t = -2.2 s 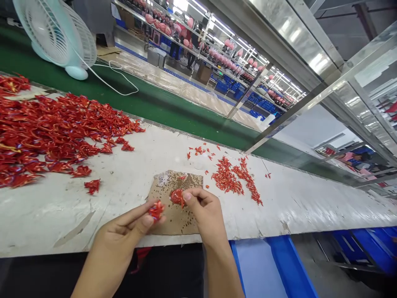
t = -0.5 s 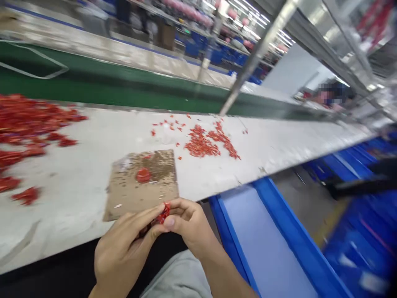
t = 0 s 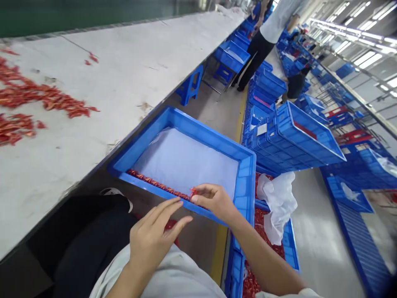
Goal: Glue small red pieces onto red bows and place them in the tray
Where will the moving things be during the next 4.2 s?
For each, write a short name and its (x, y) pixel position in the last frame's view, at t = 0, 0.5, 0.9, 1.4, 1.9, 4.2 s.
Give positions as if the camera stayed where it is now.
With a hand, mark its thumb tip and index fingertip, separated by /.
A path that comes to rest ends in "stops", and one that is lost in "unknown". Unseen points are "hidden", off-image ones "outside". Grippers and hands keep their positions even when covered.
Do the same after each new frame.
red bow: (194, 192) (215, 207) hidden hidden hidden hidden
left hand: (184, 219)/(182, 204) (176, 225)/(175, 221) (173, 221)/(170, 221) (171, 222)/(169, 224) (167, 220)/(167, 227) unknown
right hand: (193, 199)/(191, 193) (216, 212)/(215, 208) (213, 207)/(211, 203) (199, 197)/(193, 193) (188, 193)/(182, 191) outside

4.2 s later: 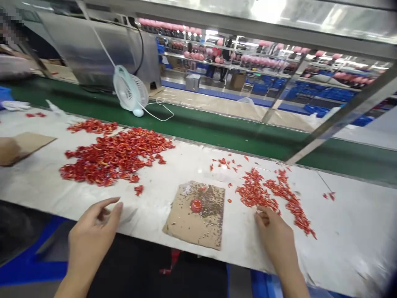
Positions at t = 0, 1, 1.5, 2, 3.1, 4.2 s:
red bow: (139, 190) (142, 189) (140, 193) (133, 193) (177, 235) (181, 243)
small red piece: hidden (193, 206) (191, 211) (198, 223) (173, 240) hidden
right hand: (257, 214)/(256, 209) (199, 203)/(195, 203) (194, 208)/(192, 207) (200, 216)/(198, 215) (176, 238)/(172, 236) (178, 249)/(179, 239)

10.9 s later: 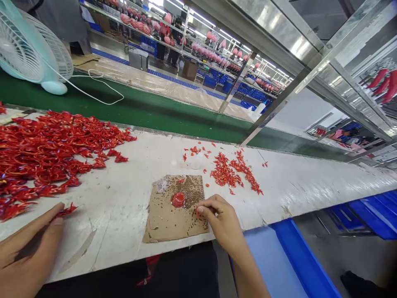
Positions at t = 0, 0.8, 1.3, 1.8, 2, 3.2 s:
red bow: hidden hidden (157, 238) (162, 248) (165, 248) outside
small red piece: (197, 212) (178, 202) (161, 256) (165, 253) hidden hidden
right hand: (201, 207)/(197, 209) (181, 197)/(179, 199) (167, 245)/(163, 244) (169, 246)/(165, 248) (171, 244)/(167, 243) outside

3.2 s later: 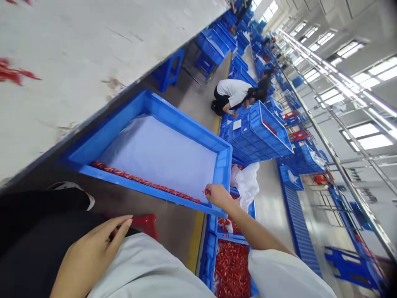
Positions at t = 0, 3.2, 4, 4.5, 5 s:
left hand: (126, 229)/(128, 221) (134, 213)/(136, 209) (133, 214)/(135, 210) (134, 212)/(137, 209) (131, 211)/(137, 208)
right hand: (208, 194)/(204, 191) (192, 192)/(184, 191) (180, 188)/(177, 192) (175, 187)/(173, 192) (159, 183)/(158, 187)

